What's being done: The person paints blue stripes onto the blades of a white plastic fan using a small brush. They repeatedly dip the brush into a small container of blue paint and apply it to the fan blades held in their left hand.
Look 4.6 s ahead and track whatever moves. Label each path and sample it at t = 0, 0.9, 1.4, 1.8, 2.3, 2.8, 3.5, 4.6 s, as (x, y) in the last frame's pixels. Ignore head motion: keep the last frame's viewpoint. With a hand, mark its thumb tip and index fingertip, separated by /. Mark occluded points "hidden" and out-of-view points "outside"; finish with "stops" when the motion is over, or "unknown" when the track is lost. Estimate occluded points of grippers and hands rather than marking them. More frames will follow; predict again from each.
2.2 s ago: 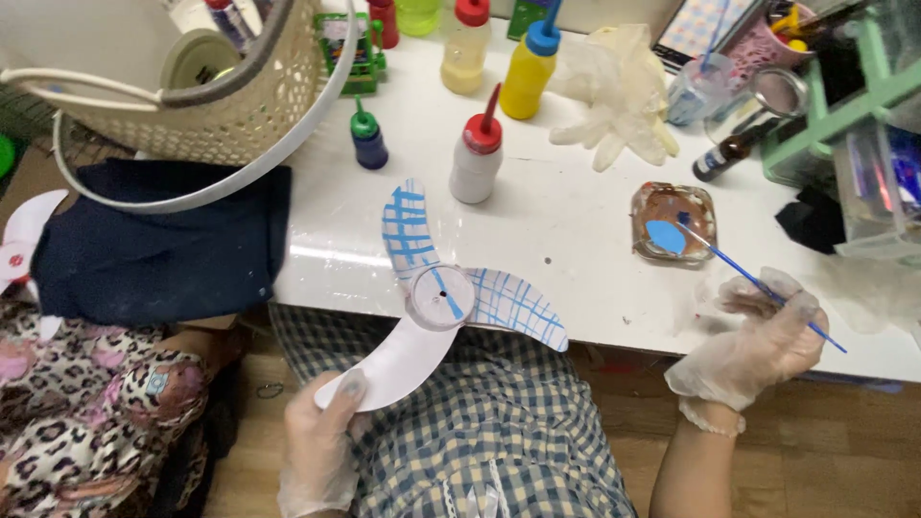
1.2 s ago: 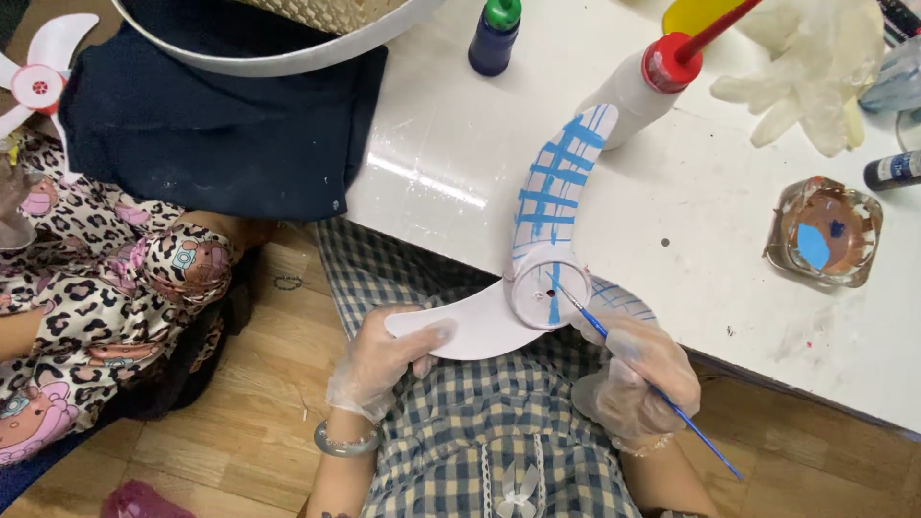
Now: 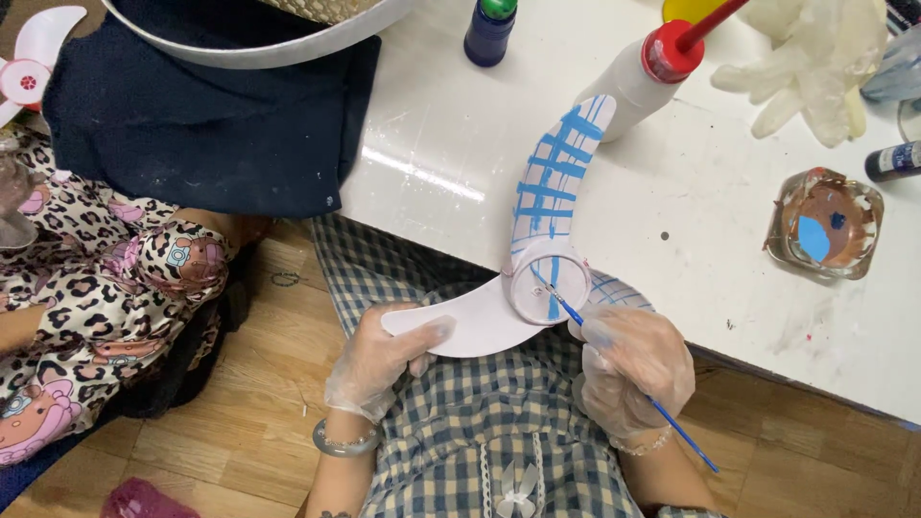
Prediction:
thin blue paintbrush: (626, 370) (635, 385) (637, 391) (641, 396) (657, 401) (692, 363) (656, 356) (650, 356)
right hand: (598, 351)/(589, 339) (606, 360)/(606, 377) (608, 357)/(620, 394) (603, 363)/(595, 380) (624, 372)/(610, 382) (644, 350)/(629, 338) (617, 335)/(592, 333) (608, 317)/(585, 329)

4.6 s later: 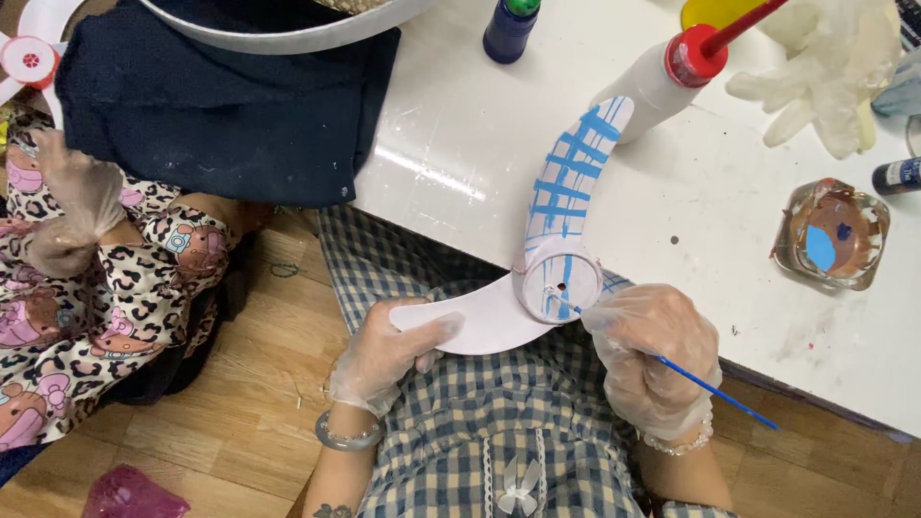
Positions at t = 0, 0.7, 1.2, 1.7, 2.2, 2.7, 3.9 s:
thin blue paintbrush: (662, 360) (664, 360) (659, 360) (654, 359) (639, 368) (645, 380) (650, 371)
right hand: (620, 320)/(596, 331) (614, 312)/(599, 323) (609, 308)/(598, 319) (606, 301)/(602, 316) (601, 329)/(598, 325) (605, 338)/(602, 340) (609, 333)/(607, 335)

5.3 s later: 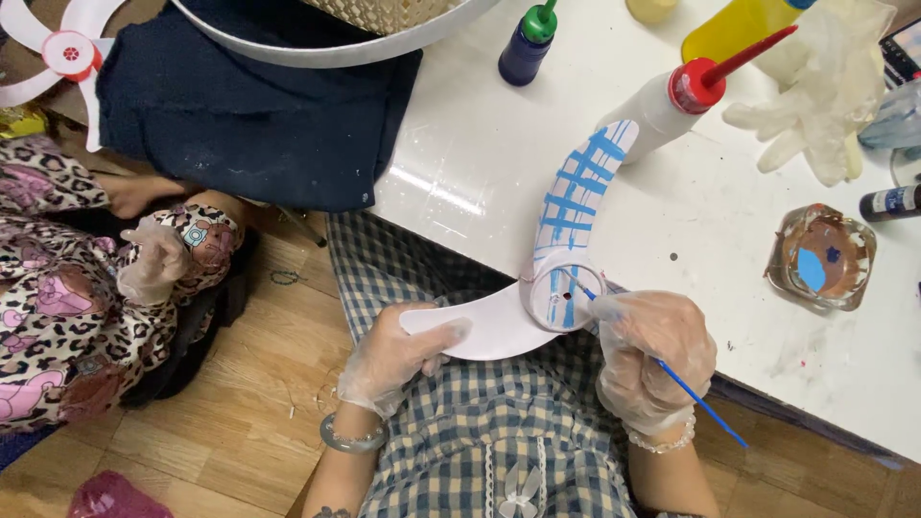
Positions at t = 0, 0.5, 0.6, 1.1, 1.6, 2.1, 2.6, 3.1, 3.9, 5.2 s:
thin blue paintbrush: (655, 358) (647, 369) (651, 372) (651, 375) (654, 373) (649, 368) (647, 368) stops
right hand: (617, 312)/(604, 319) (609, 326)/(598, 324) (614, 330)/(602, 332) (621, 363)/(608, 335) (622, 356)/(607, 339) (615, 330)/(591, 321) (609, 328)/(594, 324) (605, 326)/(597, 320) (615, 349)/(599, 335) (613, 350)/(593, 330)

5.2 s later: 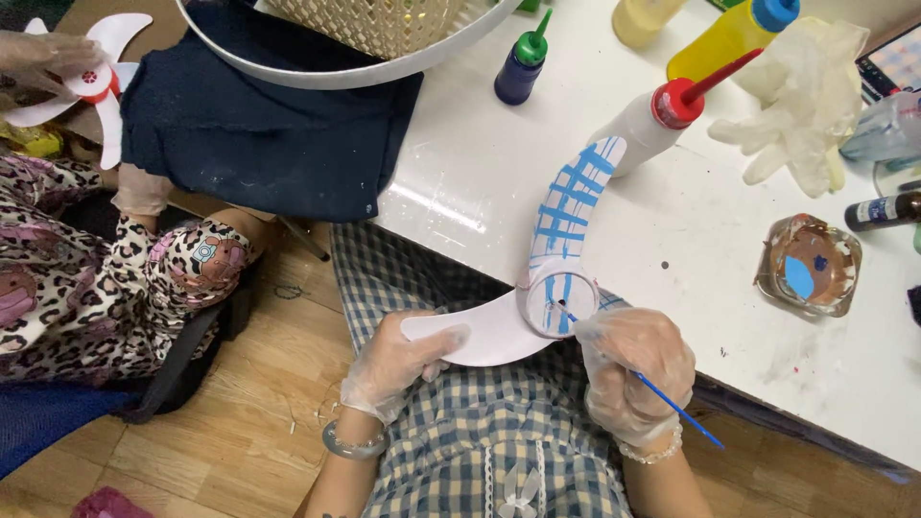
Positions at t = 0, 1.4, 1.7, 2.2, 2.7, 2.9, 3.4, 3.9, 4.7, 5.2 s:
white three-blade fan with blue stripes: (561, 304) (562, 304) (546, 300) (532, 290) (545, 295) (553, 297) (560, 302) stops
thin blue paintbrush: (636, 374) (645, 383) (835, 375) (878, 319) (898, 402) (681, 432) (644, 415) (641, 411) (675, 373) (660, 344)
left hand: (463, 332)/(454, 345) (464, 330)/(454, 345) (454, 329)/(445, 338) (445, 322)/(437, 332) (457, 327)/(447, 335) (462, 329)/(453, 339) (464, 332)/(459, 343) (467, 332)/(453, 349) (466, 331)/(454, 347) (466, 331)/(463, 342)
right hand: (606, 351)/(587, 332) (617, 372)/(597, 345) (814, 345)/(795, 340) (870, 299)/(846, 288) (869, 365)/(835, 343) (645, 410)/(653, 400) (609, 378)/(608, 372) (607, 375)/(609, 370) (636, 361)/(620, 351) (624, 332)/(607, 328)

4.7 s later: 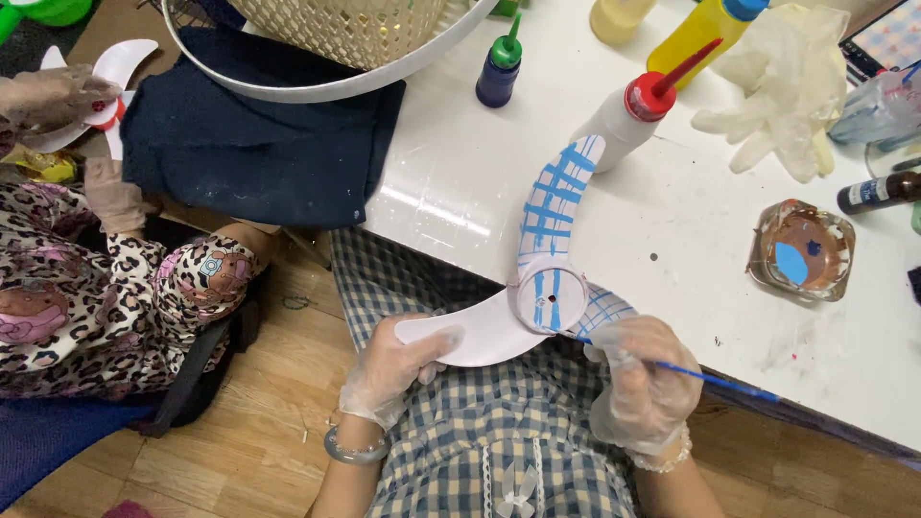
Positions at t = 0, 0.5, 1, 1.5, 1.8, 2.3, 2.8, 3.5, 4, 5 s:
white three-blade fan with blue stripes: (550, 298) (551, 301) (551, 300) (550, 299) (551, 300) (551, 300) (548, 299) (546, 297) (543, 286) (533, 281)
thin blue paintbrush: (659, 364) (642, 336) (639, 342) (636, 356) (634, 355) (628, 383) (637, 368) (665, 405) outside (686, 439)
left hand: (458, 333)/(448, 349) (458, 332)/(456, 344) (457, 333)/(457, 342) (457, 332)/(453, 344) (457, 334)/(458, 338) (457, 334)/(453, 341) (454, 333)/(447, 345) (454, 331)/(451, 341) (453, 321)/(453, 326) (444, 324)/(447, 320)
right hand: (620, 354)/(605, 345) (607, 326)/(591, 322) (604, 325)/(584, 329) (600, 336)/(580, 334) (600, 337)/(577, 327) (596, 377)/(574, 349) (607, 351)/(584, 335) (643, 415)/(638, 378) outside (629, 413)/(612, 385)

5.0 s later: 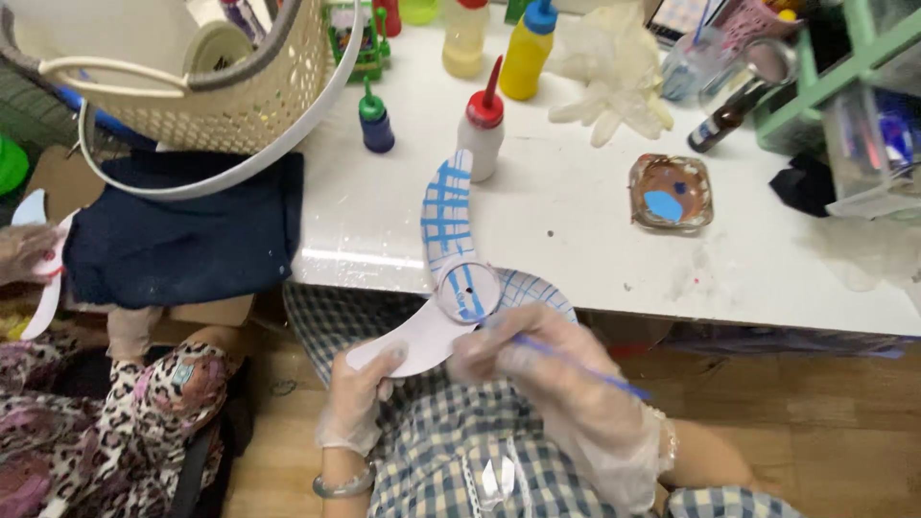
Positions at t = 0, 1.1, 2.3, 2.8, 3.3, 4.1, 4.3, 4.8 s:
white three-blade fan with blue stripes: (468, 291) (456, 279) (460, 289) (459, 287) (444, 287) (442, 282) (444, 278) (455, 285)
thin blue paintbrush: (564, 360) (743, 211) (759, 216) (756, 221) (755, 219) (757, 221) (756, 221) (770, 223)
left hand: (399, 352)/(403, 349) (394, 348)/(401, 373) (391, 346)/(393, 378) (388, 345)/(392, 372) (369, 341)/(364, 387) (367, 343)/(374, 368) (372, 341)/(387, 342) (384, 345)/(403, 357)
right hand: (516, 354)/(499, 338) (731, 200)/(720, 197) (744, 201)/(722, 210) (748, 203)/(724, 207) (746, 202)/(713, 219) (748, 208)/(724, 209) (750, 206)/(725, 212) (763, 205)/(741, 213)

